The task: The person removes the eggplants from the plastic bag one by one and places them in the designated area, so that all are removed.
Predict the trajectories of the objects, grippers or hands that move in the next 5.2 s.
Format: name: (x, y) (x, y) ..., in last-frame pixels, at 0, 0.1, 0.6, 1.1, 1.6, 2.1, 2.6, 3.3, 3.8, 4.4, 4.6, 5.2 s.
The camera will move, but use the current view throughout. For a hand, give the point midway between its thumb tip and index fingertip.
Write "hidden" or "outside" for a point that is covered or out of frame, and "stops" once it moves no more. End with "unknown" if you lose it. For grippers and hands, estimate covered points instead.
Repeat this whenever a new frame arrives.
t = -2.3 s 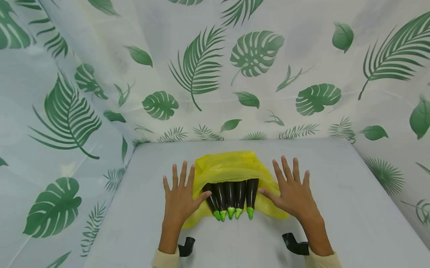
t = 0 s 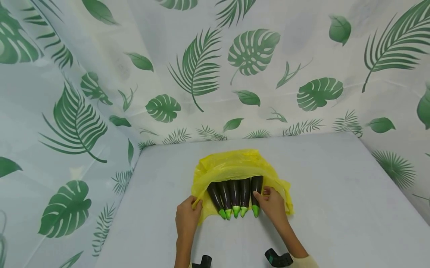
dark purple eggplant with green stem: (256, 194) (256, 193) (255, 194) (255, 195) (255, 197) (251, 206) (245, 207) (260, 192) (280, 180) (304, 172) (305, 174) (299, 177)
right hand: (267, 190) (266, 189) (264, 189) (264, 193) (264, 195) (259, 203) (253, 205) (268, 190) (290, 177) (313, 172) (314, 174) (308, 177)

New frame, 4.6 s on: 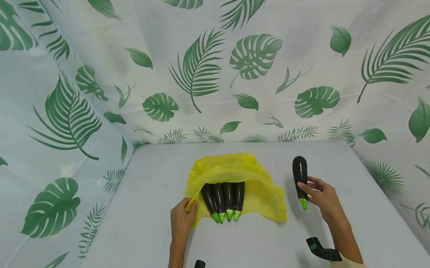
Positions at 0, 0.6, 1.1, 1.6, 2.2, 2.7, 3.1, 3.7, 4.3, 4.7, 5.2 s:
dark purple eggplant with green stem: (300, 180) (295, 182) stops
right hand: (309, 180) (303, 183) (301, 183) (301, 182) (303, 183) (310, 176) (304, 167) (254, 200) (253, 202) (254, 197) (249, 193)

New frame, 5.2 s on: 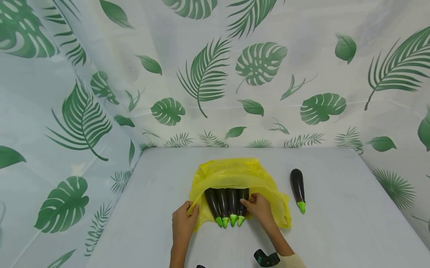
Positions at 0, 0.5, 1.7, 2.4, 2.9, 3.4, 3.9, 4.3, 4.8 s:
dark purple eggplant with green stem: (243, 204) (243, 204) (249, 204) (252, 209) (250, 213) (248, 215) (252, 211) (271, 193) (299, 180)
right hand: (254, 198) (252, 199) (257, 199) (259, 204) (258, 209) (256, 211) (259, 203) (281, 187) (308, 178)

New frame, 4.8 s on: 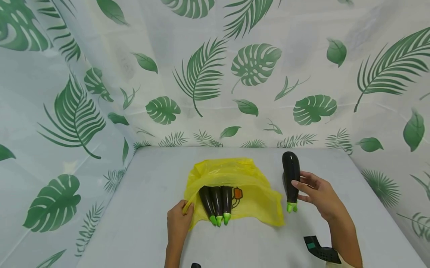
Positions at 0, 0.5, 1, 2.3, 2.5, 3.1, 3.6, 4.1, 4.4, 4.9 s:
dark purple eggplant with green stem: (292, 179) (305, 183) (307, 188) (302, 188) stops
right hand: (300, 177) (315, 182) (317, 186) (312, 187) (312, 187) (312, 186) (314, 187) (315, 182) (309, 176) (283, 174)

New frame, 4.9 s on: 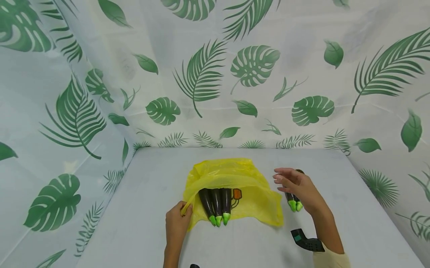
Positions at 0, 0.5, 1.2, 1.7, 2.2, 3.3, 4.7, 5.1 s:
dark purple eggplant with green stem: (226, 203) (226, 203) (226, 203) (226, 203) (227, 203) (226, 203) (234, 205) (237, 208)
right hand: (282, 174) (249, 198) (248, 199) (243, 197) (238, 197) (233, 199) (242, 198) (245, 202)

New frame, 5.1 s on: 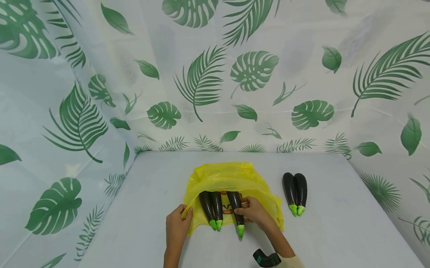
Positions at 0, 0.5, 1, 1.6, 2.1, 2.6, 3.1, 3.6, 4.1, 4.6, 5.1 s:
dark purple eggplant with green stem: (237, 211) (238, 215) (241, 214) (269, 189) (302, 184) (316, 190) (315, 192) stops
right hand: (245, 206) (246, 213) (249, 211) (279, 186) (312, 183) (325, 190) (325, 191) (321, 193) stops

